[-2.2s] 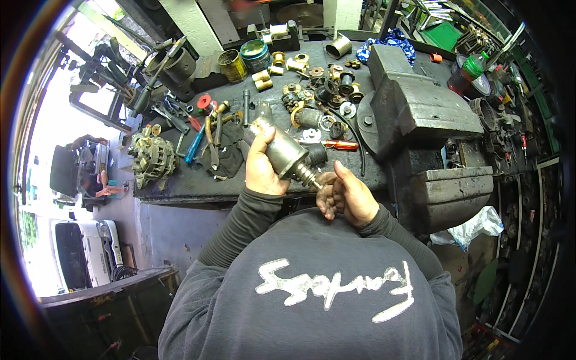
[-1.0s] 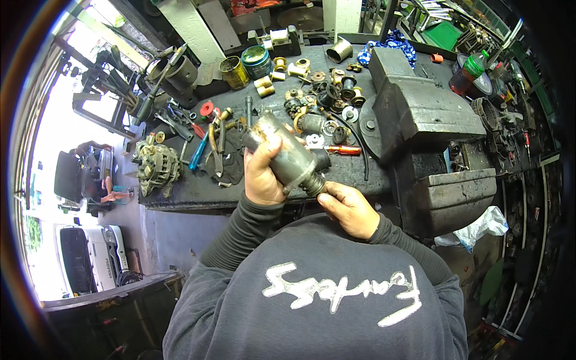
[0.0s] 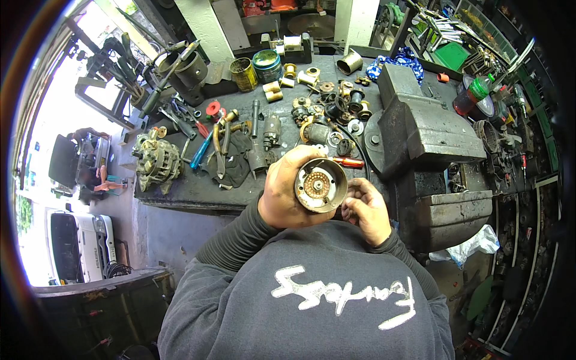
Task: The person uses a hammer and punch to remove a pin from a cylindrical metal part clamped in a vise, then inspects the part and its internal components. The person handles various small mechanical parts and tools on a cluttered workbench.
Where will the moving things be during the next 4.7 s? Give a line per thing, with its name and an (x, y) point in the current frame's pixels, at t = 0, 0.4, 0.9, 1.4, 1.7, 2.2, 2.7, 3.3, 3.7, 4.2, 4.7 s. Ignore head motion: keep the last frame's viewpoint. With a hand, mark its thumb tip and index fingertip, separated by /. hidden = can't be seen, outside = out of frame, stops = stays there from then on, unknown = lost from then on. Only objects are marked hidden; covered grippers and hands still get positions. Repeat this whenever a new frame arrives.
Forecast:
cylindrical metal starter motor housing with armature: (320, 185) (328, 192) (331, 198) (334, 197) (336, 202) (341, 180) (347, 185) (347, 189) (351, 183) stops
left hand: (332, 200)/(317, 151) (330, 205)/(334, 168) (328, 209)/(339, 177) (333, 207)/(342, 176) (334, 211)/(342, 180) (354, 191)/(338, 158) (355, 200)/(342, 170) (357, 201)/(346, 171) (360, 198)/(349, 166) (359, 201)/(352, 168) (366, 207)/(361, 171)
right hand: (348, 199)/(343, 186) (338, 200)/(344, 188) (333, 202)/(342, 194) (334, 202)/(344, 198) (341, 204)/(346, 202) (371, 183)/(367, 169) (373, 168)/(342, 165) (361, 172)/(342, 166) (364, 167)/(345, 162) (371, 153)/(347, 153) (358, 151)/(346, 155)

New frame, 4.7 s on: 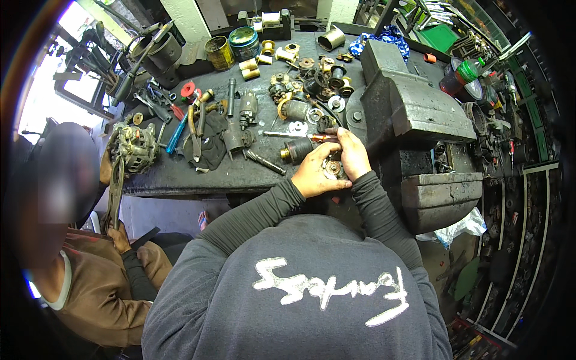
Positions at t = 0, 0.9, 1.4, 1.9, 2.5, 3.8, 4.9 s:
cylindrical metal starter motor housing with armature: (333, 166) (331, 167) (331, 166) (333, 157) (321, 137) (240, 159) (253, 156)
left hand: (349, 187)/(343, 149) (348, 185)/(341, 151) (346, 180)/(340, 149) (350, 174)/(344, 140) (339, 149)/(316, 123) (216, 143)/(233, 138) (272, 167)/(250, 133)
right hand: (339, 128)/(326, 132) (338, 133)/(327, 133) (338, 130)/(328, 132) (352, 119)/(336, 121) (420, 261)/(403, 246) (454, 219)/(470, 205) (464, 225)/(470, 205)

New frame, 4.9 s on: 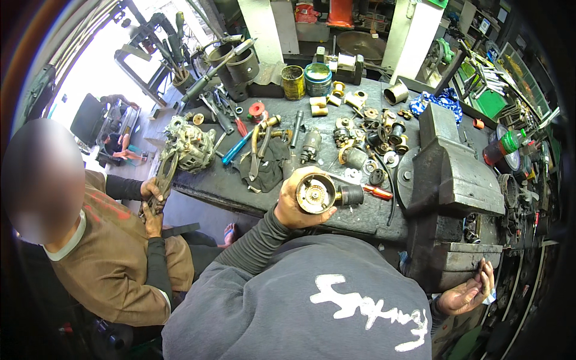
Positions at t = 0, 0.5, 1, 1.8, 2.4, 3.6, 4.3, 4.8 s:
cylindrical metal starter motor housing with armature: (315, 193) (315, 195) (311, 204) (316, 204) (340, 227) (355, 306) (517, 284) (491, 342)
left hand: (329, 207)/(318, 173) (330, 210)/(318, 175) (327, 214)/(311, 181) (323, 217)/(319, 193) (352, 238)/(352, 205) (365, 305)/(353, 279) (523, 309)/(536, 256) unknown
right hand: (477, 290)/(485, 273) (478, 289)/(485, 270) (478, 288)/(483, 270) (477, 290)/(483, 272) (487, 303)/(496, 284) (420, 319)/(413, 316) (460, 293)/(448, 299) (530, 253)/(522, 243)

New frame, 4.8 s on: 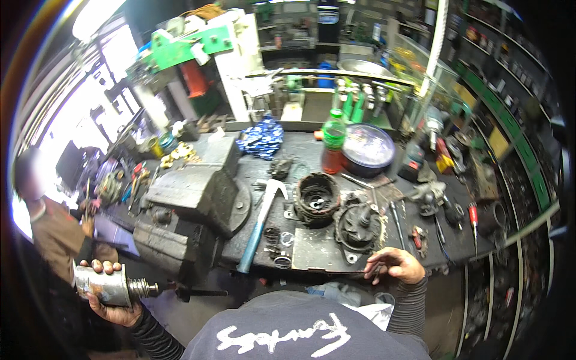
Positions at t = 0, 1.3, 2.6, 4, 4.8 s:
cylindrical metal starter motor housing with armature: (106, 285) (99, 305) (96, 279) (254, 309) (238, 288)
metal T-shaped socket wrench: hidden (294, 86) (247, 132) (288, 313) (307, 247)
left hand: (91, 296)/(84, 259) (85, 302)/(83, 285) (85, 284)/(81, 261) (261, 320)/(256, 289) (251, 303)/(239, 272)
right hand: (389, 272)/(370, 258) (284, 89)/(292, 91) (251, 124)/(234, 132) (287, 308)/(281, 301) (317, 261)/(289, 236)

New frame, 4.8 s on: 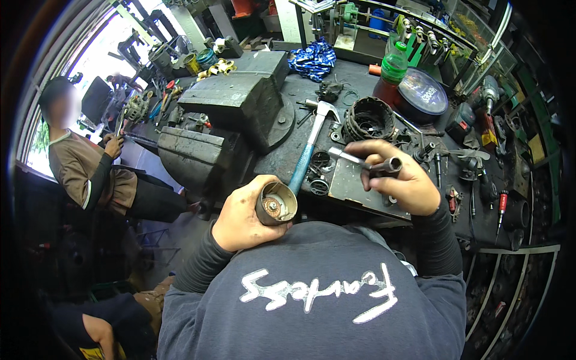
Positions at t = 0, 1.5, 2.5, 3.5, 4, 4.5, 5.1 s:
cylindrical metal starter motor housing with armature: (275, 204) (285, 233) (237, 240) (145, 250) (155, 219) (153, 149) (160, 126)
metal T-shaped socket wrench: (369, 165) (321, 246) (229, 236) (153, 260) (148, 221) (145, 129) (167, 86)
left hand: (286, 224)/(281, 184) (289, 244)/(293, 212) (239, 261)/(244, 225) (148, 266)/(150, 244) (156, 230)/(156, 208) (160, 155)/(154, 130) (155, 127)/(173, 111)
right hand: (376, 184)/(351, 147) (326, 248)/(308, 237) (216, 237)/(207, 216) (158, 261)/(145, 252) (150, 223)/(143, 215) (146, 143)/(151, 133) (160, 93)/(168, 80)

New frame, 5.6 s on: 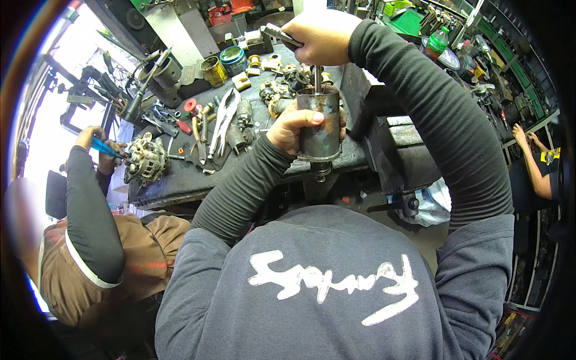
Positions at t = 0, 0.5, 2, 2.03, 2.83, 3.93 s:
cylindrical metal starter motor housing with armature: (319, 126) (324, 128) (397, 75) (398, 74) (312, 144) (341, 161)
metal T-shaped socket wrench: (311, 56) (315, 52) (410, 31) (410, 30) (300, 134) (346, 150)
left hand: (318, 119)/(337, 103) (315, 126)/(348, 97) (414, 91)/(408, 55) (413, 92)/(406, 55) (331, 154)/(326, 129) (345, 172)/(341, 145)
right hand: (299, 51)/(296, 43) (298, 45)/(279, 28) (404, 26)/(388, 4) (404, 26)/(388, 4) (316, 133)/(318, 130) (345, 157)/(349, 146)

